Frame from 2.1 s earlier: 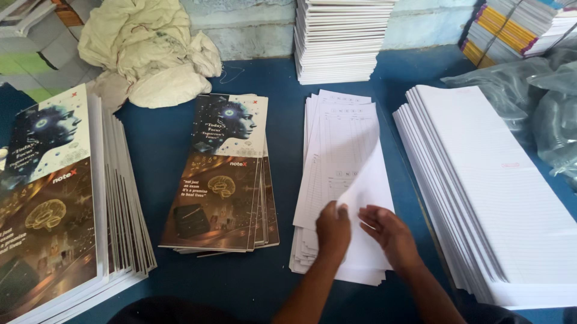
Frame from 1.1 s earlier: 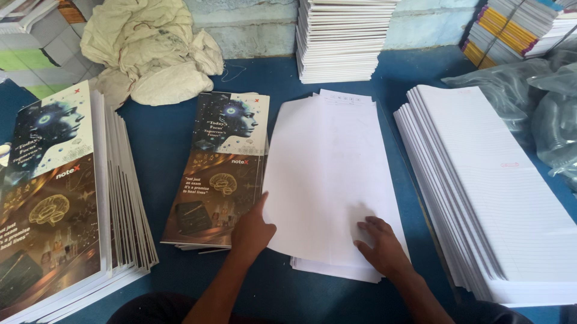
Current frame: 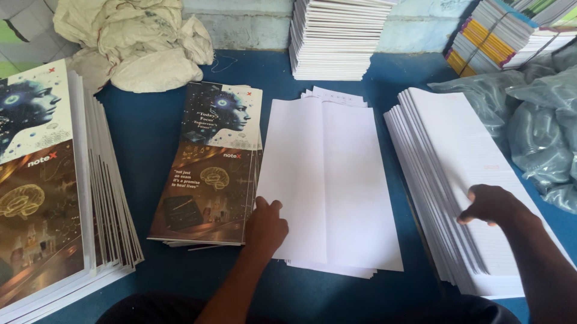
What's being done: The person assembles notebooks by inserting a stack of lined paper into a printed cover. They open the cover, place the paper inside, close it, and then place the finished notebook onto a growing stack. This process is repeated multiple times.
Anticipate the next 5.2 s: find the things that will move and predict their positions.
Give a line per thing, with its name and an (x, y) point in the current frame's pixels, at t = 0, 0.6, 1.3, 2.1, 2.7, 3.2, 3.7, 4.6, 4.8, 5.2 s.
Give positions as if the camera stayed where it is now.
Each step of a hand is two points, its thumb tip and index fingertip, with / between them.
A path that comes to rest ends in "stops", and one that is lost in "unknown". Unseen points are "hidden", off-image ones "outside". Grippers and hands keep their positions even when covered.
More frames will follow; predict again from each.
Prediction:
folded white index sheet: (325, 183) (325, 182) (319, 181) (319, 181) (319, 181) (319, 181) (307, 181) (295, 183) stops
folded bundle of lined paper: (478, 175) (477, 176) (454, 183) (427, 188) (426, 188) (412, 188) (388, 175) (364, 187) (359, 187) (351, 185)
left hand: (280, 221)/(278, 206) (291, 217)/(287, 204) (345, 219)/(347, 218) (387, 220)/(386, 214) (379, 221)/(381, 213) (360, 227)/(359, 217) (263, 211)/(244, 205) (257, 209)/(258, 192) (259, 211)/(260, 188) (270, 210)/(276, 187)
right hand: (458, 221)/(470, 195) (460, 214)/(469, 196) (412, 199)/(425, 200) (395, 195)/(392, 187) (450, 197)/(451, 204) (424, 209)/(433, 198) (401, 199)/(409, 184) (383, 212)/(388, 197) (377, 211)/(384, 196) (368, 207)/(374, 191)

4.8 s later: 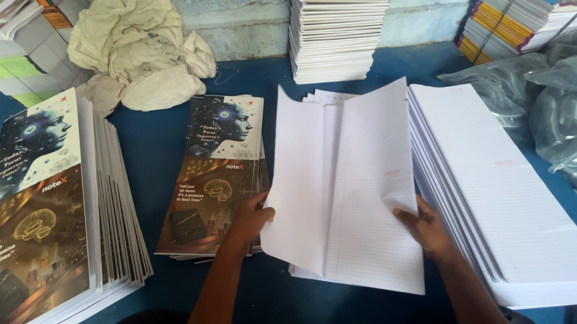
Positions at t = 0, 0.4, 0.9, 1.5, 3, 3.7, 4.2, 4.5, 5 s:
folded white index sheet: (311, 186) (308, 187) (322, 182) (355, 192) (350, 187) (350, 189) (344, 206) stops
folded bundle of lined paper: (373, 187) (364, 186) (361, 187) hidden hidden hidden hidden hidden hidden
left hand: (272, 217)/(273, 193) (282, 216)/(288, 192) (318, 208)/(316, 202) (311, 214)/(301, 206) (302, 181)/(312, 181) (316, 187)/(319, 190) (315, 200)/(317, 201) stops
right hand: (395, 211)/(401, 195) (385, 207)/(391, 190) (379, 207)/(386, 192) (384, 207)/(382, 198) (377, 213)/(376, 197) (375, 215)/(374, 203) (369, 218)/(367, 210) (387, 206)/(373, 217) (391, 201)/(371, 218)

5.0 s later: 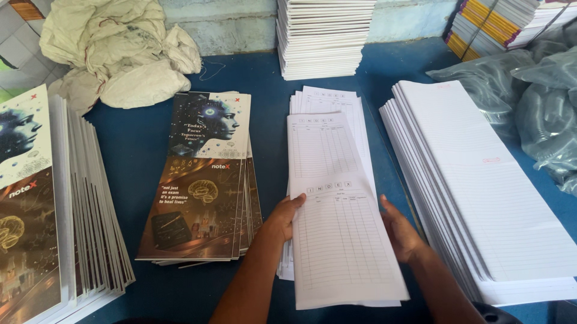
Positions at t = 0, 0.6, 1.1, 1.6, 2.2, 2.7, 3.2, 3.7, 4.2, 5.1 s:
folded white index sheet: (336, 202) (336, 202) (333, 193) (331, 193) (336, 187) (341, 185) (342, 183) (345, 182) (355, 178) (374, 171)
printed noteX notebook cover: (200, 172) (200, 172) (200, 172) (200, 172) (200, 172) (205, 169) (218, 171) (240, 152) (270, 162) (285, 168)
left hand: (305, 195)/(309, 198) (304, 198)/(307, 201) (305, 225)/(307, 223) (308, 228)/(308, 221) (305, 216)/(305, 223) (258, 219)/(227, 200) (261, 206)/(254, 212) (236, 173)/(229, 171) (263, 174)/(260, 176) (286, 187)/(281, 196)
right hand: (381, 197)/(361, 214) (354, 224)/(358, 220) (348, 214)/(352, 207) (353, 227)/(360, 217) (360, 226)/(363, 208) (364, 221)/(368, 202) (365, 221)/(367, 203) (366, 219)/(370, 200) (377, 212)/(379, 197) (397, 207)/(398, 194)

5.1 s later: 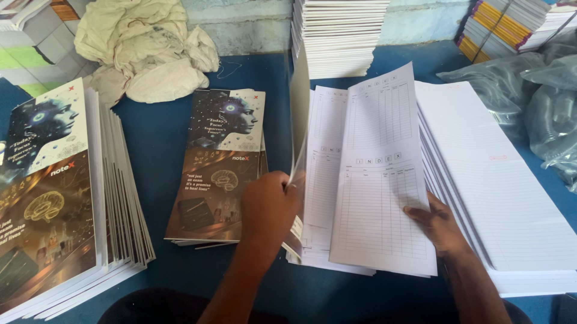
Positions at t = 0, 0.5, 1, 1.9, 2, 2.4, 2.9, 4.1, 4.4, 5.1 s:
folded white index sheet: (383, 172) (390, 168) (431, 143) (363, 175) (363, 176) (369, 177) (370, 177) hidden hidden hidden
printed noteX notebook cover: (297, 162) (308, 166) (315, 176) (310, 173) (310, 173) (316, 183) (317, 184) (337, 175) (338, 175) (342, 172)
left hand: (297, 183)/(291, 191) (318, 195)/(303, 206) (322, 199)/(307, 209) (338, 214)/(326, 198) (342, 216)/(329, 200) (333, 209)/(324, 208) (280, 194)/(282, 192) (291, 187)/(300, 182) (292, 186)/(301, 182) (298, 186)/(303, 182)
right hand: (406, 208)/(407, 195) (416, 205)/(422, 188) (460, 187)/(460, 165) (378, 209)/(378, 191) (373, 211)/(374, 194) (370, 214)/(371, 198) (373, 217)/(373, 199) (379, 222)/(373, 204) (386, 219)/(371, 209) (377, 224)/(379, 212)

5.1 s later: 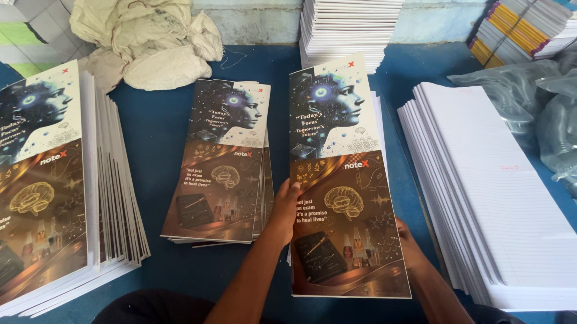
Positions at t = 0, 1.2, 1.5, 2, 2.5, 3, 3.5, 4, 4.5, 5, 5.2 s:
printed noteX notebook cover: (343, 171) (340, 186) (338, 187) (343, 184) (321, 144) (231, 128) (124, 127) (51, 144) (68, 172) (72, 175) (75, 174)
left hand: (297, 182)/(302, 178) (306, 193)/(308, 187) (306, 192)/(306, 186) (312, 186)/(311, 177) (297, 166)/(288, 145) (225, 145)/(220, 125) (133, 154)/(128, 131) (74, 175)/(60, 145) (88, 195)/(78, 174) (89, 190)/(81, 187) (89, 197)/(83, 186)
right hand: (375, 225)/(377, 212) (369, 228)/(368, 207) (374, 215)/(369, 219) (369, 223)/(372, 207) (359, 180)/(357, 166) (294, 152)/(290, 139) (208, 148)/(206, 132) (161, 180)/(160, 152) (170, 208)/(168, 182) (175, 215)/(177, 185) (174, 211)/(176, 179)

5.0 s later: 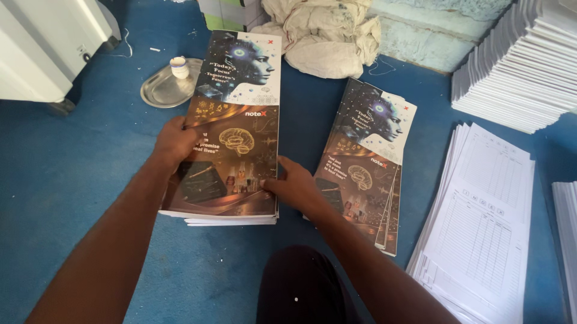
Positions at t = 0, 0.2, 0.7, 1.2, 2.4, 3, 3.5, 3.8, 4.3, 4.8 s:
folded white index sheet: (481, 216) (481, 216) (481, 216) (481, 216) (481, 216) (459, 216) (462, 216) (460, 216) (462, 216) (471, 223)
left hand: (205, 133)/(198, 128) (203, 139)/(200, 128) (199, 146)/(198, 131) (224, 137)/(217, 111) (388, 233)/(399, 216) (371, 267)/(378, 242) (369, 279)/(379, 252) (370, 285)/(382, 260) (371, 286)/(382, 261) (380, 283)/(382, 260)
right hand: (265, 184)/(273, 159) (265, 181)/(274, 154) (256, 186)/(269, 159) (316, 176)/(328, 157) (426, 252)/(437, 242) (419, 280)/(443, 282) (414, 280)/(447, 285) (430, 273)/(447, 284) (454, 284)/(447, 285) (438, 274)/(442, 286)

